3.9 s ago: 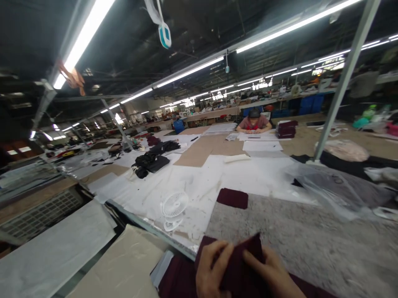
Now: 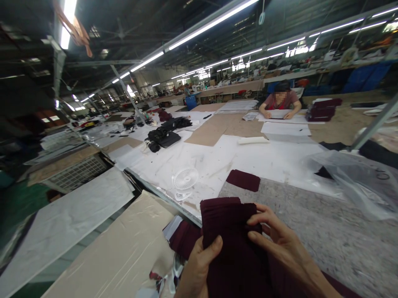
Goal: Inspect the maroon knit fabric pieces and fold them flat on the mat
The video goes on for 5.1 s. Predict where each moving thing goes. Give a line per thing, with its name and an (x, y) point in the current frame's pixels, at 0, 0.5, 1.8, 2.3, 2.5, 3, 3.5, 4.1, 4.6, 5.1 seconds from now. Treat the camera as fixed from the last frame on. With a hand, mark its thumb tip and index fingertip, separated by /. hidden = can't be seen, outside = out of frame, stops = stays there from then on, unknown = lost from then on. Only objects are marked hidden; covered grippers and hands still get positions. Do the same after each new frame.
stack of maroon knit fabric pieces: (233, 247) (231, 247) (227, 245) (226, 245) (226, 247) (222, 248) (223, 243) (222, 247) (220, 247) (220, 244)
left hand: (221, 234)/(225, 223) (228, 242)/(231, 236) (213, 230)/(212, 217) (208, 228)/(211, 219) (210, 232)/(215, 223) (209, 238)/(214, 231) (215, 242)/(217, 224) (214, 241)/(217, 226) (213, 243)/(217, 231) (214, 244)/(218, 227)
right hand: (250, 230)/(250, 225) (237, 237)/(236, 233) (242, 230)/(254, 246) (242, 235)/(257, 251) (245, 236)/(247, 229) (242, 238)/(241, 230) (237, 237)/(231, 228) (239, 234)/(239, 219) (237, 241)/(237, 229) (235, 229)/(229, 226)

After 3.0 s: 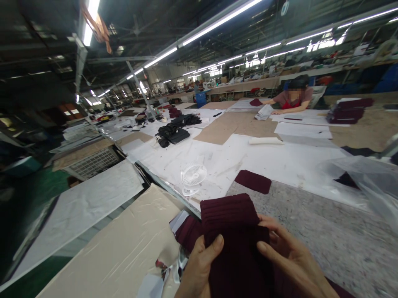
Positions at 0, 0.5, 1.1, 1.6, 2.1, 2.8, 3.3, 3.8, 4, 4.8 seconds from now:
stack of maroon knit fabric pieces: (235, 247) (236, 242) (235, 245) (233, 245) (233, 242) (232, 244) (229, 240) (229, 238) (228, 238) (228, 243)
left hand: (222, 234)/(226, 228) (229, 240)/(231, 222) (227, 238)/(230, 224) (227, 240)/(230, 229) (229, 241)/(231, 225) (228, 240)/(228, 222) (223, 235)/(221, 216) (202, 216)/(220, 213) (197, 214)/(222, 211) (223, 236)/(225, 223)
right hand: (257, 238)/(255, 231) (252, 237)/(245, 227) (254, 234)/(252, 219) (253, 241)/(251, 229) (250, 229)/(242, 226) (248, 231)/(246, 223) (245, 232)/(238, 222) (241, 229)/(231, 213) (242, 230)/(232, 214) (247, 229)/(244, 226)

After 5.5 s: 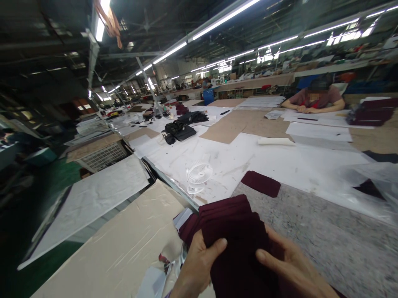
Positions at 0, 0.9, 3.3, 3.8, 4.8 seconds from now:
stack of maroon knit fabric pieces: (236, 247) (258, 247) (263, 271) outside outside
left hand: (228, 239)/(228, 222) (226, 229)/(229, 223) (253, 262)/(255, 252) outside outside
right hand: (254, 246)/(243, 227) (295, 242)/(291, 241) outside outside outside

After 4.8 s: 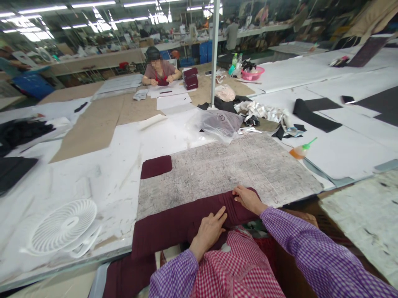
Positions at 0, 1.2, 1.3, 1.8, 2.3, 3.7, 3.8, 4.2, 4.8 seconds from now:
right hand: (234, 198)/(234, 195) (242, 198)/(242, 197) (239, 198)/(240, 197) (231, 223)/(231, 206) (233, 218)/(232, 205) (244, 218)/(233, 209) (244, 218)/(233, 209) (244, 218)/(233, 208) (240, 201)/(237, 194)

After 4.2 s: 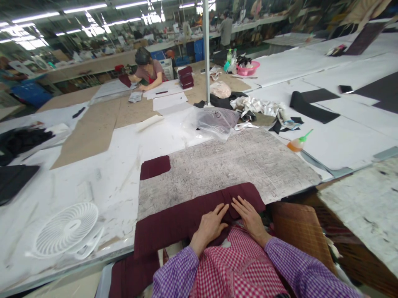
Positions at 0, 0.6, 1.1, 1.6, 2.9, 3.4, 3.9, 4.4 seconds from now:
stack of maroon knit fabric pieces: (225, 210) (226, 211) (227, 208) (233, 205) (194, 218) (139, 238) outside outside
left hand: (227, 227)/(229, 205) (226, 227)/(230, 210) (230, 225)/(235, 204) (233, 223)/(241, 204) (190, 208)/(195, 205) (92, 244)/(106, 222) outside outside
right hand: (242, 213)/(231, 204) (237, 197)/(234, 190) (231, 198)/(229, 187) (236, 197)/(232, 186) (230, 194)/(230, 181) (162, 198)/(145, 198) (52, 280)/(59, 242) (28, 297)/(36, 274)

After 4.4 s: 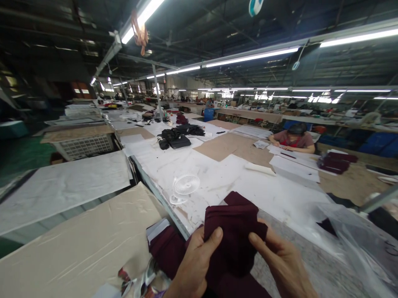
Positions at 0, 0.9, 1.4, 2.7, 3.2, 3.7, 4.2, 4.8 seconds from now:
stack of maroon knit fabric pieces: (231, 242) (231, 237) (225, 240) (222, 244) (222, 247) (223, 249) (219, 244) (217, 240)
left hand: (222, 227)/(227, 223) (220, 229)/(221, 223) (214, 227)/(216, 224) (198, 221)/(217, 223) (189, 216)/(211, 214) (196, 216)/(221, 222) (202, 231)/(212, 217) (209, 227)/(212, 214)
right hand: (249, 234)/(241, 222) (240, 224)/(253, 215) (238, 225)/(239, 234) (233, 232)/(233, 228) (231, 245)/(235, 250) (225, 233)/(231, 244) (226, 229)/(226, 227) (229, 227)/(233, 219)

